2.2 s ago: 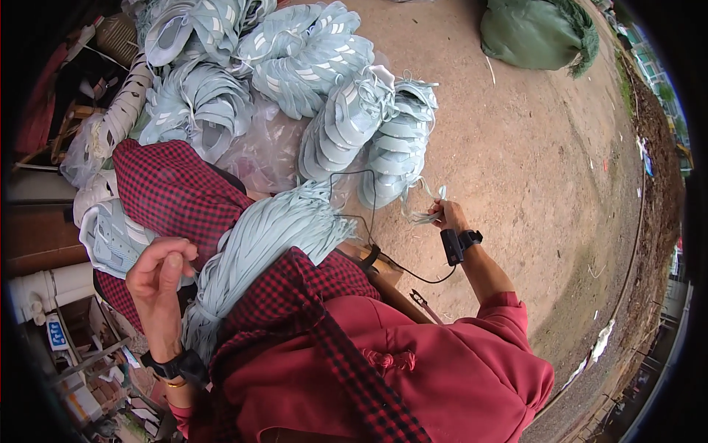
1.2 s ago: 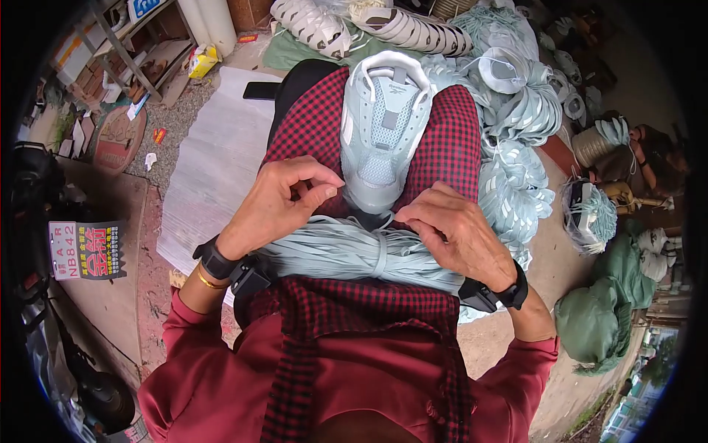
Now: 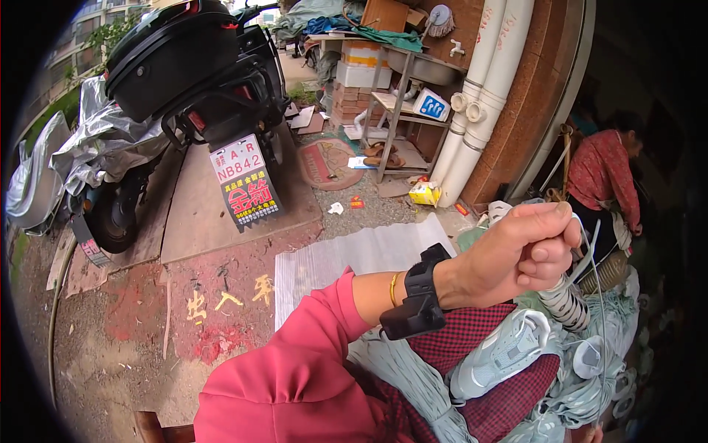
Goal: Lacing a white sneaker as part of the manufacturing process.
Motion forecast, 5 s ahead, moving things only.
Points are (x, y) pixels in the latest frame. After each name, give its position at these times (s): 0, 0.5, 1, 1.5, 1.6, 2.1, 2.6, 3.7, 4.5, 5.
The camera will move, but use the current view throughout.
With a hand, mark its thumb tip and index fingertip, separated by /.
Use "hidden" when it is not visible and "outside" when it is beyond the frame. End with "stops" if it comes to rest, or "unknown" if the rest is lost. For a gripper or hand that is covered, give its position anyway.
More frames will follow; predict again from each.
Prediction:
pale blue flat shoelace: (589, 249) (592, 346) (527, 396) (473, 392) (480, 384) (495, 370) (494, 370) (497, 373) (498, 374) (496, 367)
left hand: (561, 205)/(568, 246) (516, 272)/(505, 293) (485, 380)/(476, 378) (478, 383)/(471, 378) (479, 379)/(473, 374) (482, 365)/(493, 360) (482, 364)/(492, 361) (484, 367)/(495, 365) (483, 367)/(494, 363) (485, 366)/(492, 359)

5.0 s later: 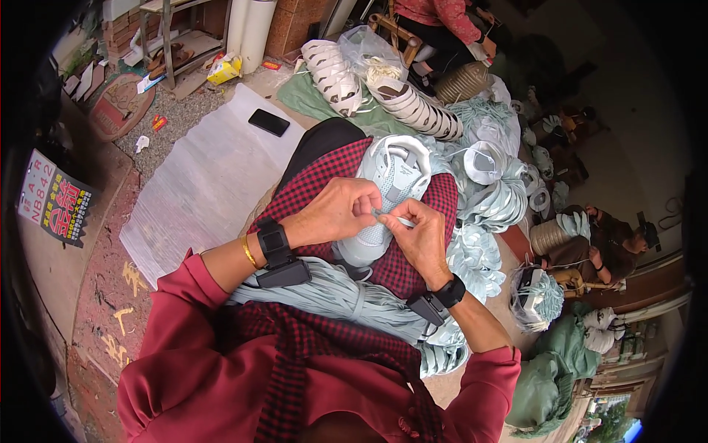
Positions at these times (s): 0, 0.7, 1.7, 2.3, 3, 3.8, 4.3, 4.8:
pale blue flat shoelace: (382, 215) (373, 214) (352, 206) (345, 195) (370, 212) (379, 212) (396, 218) (411, 237)
left hand: (369, 219)/(372, 209) (363, 219)/(365, 209) (341, 205)/(334, 201) (257, 151)/(246, 152) (329, 179)/(333, 166) (157, 115)/(164, 107) (200, 91)/(210, 83) (57, 102)/(58, 92)
right hand: (384, 220)/(393, 218) (381, 220)/(384, 212) (375, 217)/(376, 208) (382, 225)/(378, 207) (404, 236)/(407, 224) (503, 280)/(506, 276) (553, 312)/(555, 308) (564, 330)/(568, 326)

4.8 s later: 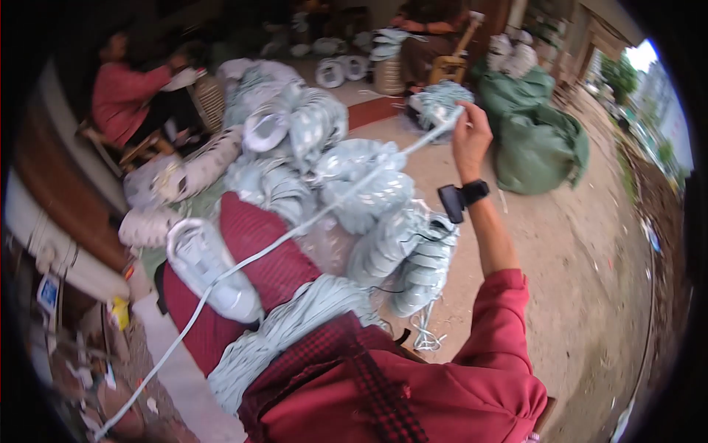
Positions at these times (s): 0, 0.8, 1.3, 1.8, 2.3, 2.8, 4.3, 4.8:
pale blue flat shoelace: (212, 286) (228, 278) (229, 278) (231, 277) (229, 279) (226, 276) (223, 280) (231, 277)
left hand: (96, 436)/(90, 432) (212, 288)/(211, 287) (219, 292)/(215, 292) (220, 290)/(216, 290) (218, 288)/(214, 283) (207, 294)/(207, 281) (190, 248)/(200, 253) (210, 257)/(222, 256)
right hand: (461, 109)/(459, 103) (244, 263)/(244, 262) (245, 266)/(244, 262) (243, 265)/(235, 261) (239, 266)/(227, 258) (251, 262)/(237, 256) (199, 238)/(207, 249) (200, 243)/(204, 251)

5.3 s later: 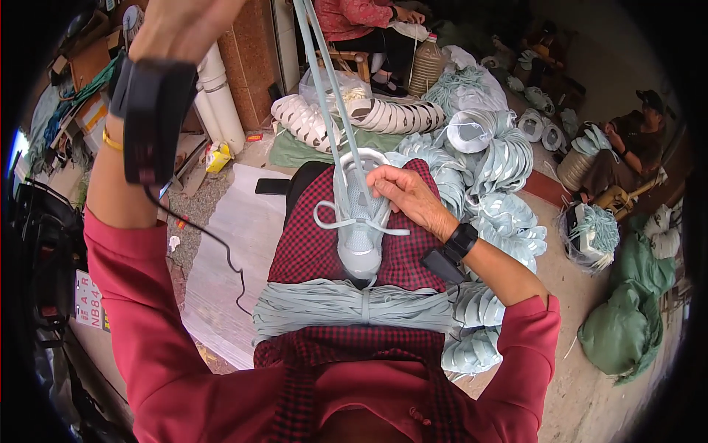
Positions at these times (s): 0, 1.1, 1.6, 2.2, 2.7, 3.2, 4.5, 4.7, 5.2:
pale blue flat shoelace: (356, 219) (333, 167) (342, 120) (294, 188) (355, 212) (357, 211) (356, 232) (356, 223) (356, 220)
right hand: (367, 182)/(357, 187) (331, 151)/(336, 164) (326, 91)/(327, 97) (287, 203)/(299, 252) (511, 131)/(497, 139) (414, 212)/(405, 193) (620, 206)/(621, 197) (467, 202)/(468, 199) (384, 216)/(388, 214)

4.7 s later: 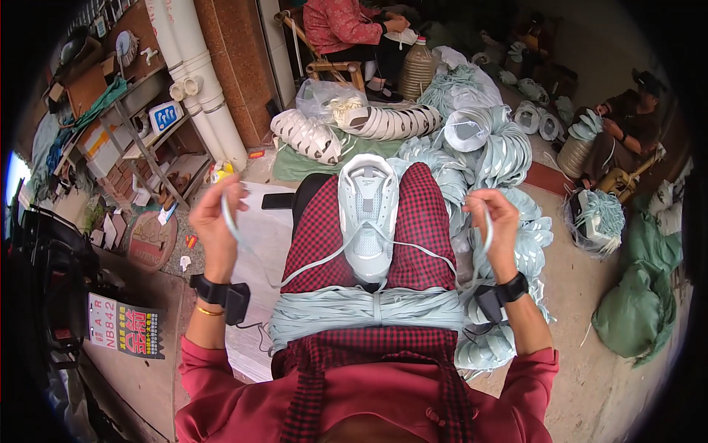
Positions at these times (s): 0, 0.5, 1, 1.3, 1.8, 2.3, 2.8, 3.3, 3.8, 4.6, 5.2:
pale blue flat shoelace: (367, 225) (367, 224) (369, 226) (367, 225) (368, 227) (368, 228) (370, 227) (372, 224) (369, 222) (355, 212) (367, 217)
left hand: (231, 190)/(231, 178) (345, 216)/(343, 214) (351, 217)/(347, 212) (349, 218)/(349, 208) (346, 222)/(355, 207) (348, 215)/(344, 212) (372, 167)/(374, 179) (380, 202)/(376, 204) (370, 186)/(364, 192) (158, 197)/(162, 200) (345, 239)/(344, 229)
right hand: (472, 200)/(473, 197) (393, 218)/(397, 216) (386, 220)/(389, 214) (388, 222)/(390, 216) (396, 214)/(388, 209) (390, 211)/(392, 213) (391, 164)/(378, 179) (379, 170)/(368, 176) (385, 211)/(378, 204) (514, 161)/(506, 165) (401, 218)/(397, 206)

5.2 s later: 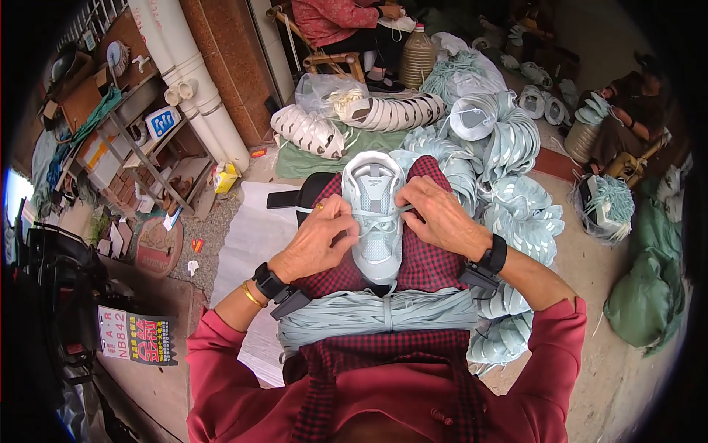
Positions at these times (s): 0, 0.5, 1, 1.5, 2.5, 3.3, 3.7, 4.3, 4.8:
pale blue-white sneaker upper: (374, 216) (374, 216) (371, 217) (365, 219) (364, 220) (370, 218) (371, 218) (381, 212) (390, 215)
left hand: (353, 241)/(351, 230) (358, 220)/(348, 214) (359, 230)/(353, 214) (353, 206)/(342, 202) (366, 221)/(352, 214) (363, 222)/(360, 218) (370, 226)/(362, 206) (370, 217)/(362, 199) (361, 215)/(357, 212)
right hand: (410, 216)/(406, 204) (404, 217)/(420, 218) (427, 211)/(423, 197) (396, 225)/(400, 213) (383, 211)/(376, 198) (390, 197)/(381, 189) (412, 203)/(408, 195) (405, 203)/(403, 193) (377, 223)/(380, 213)

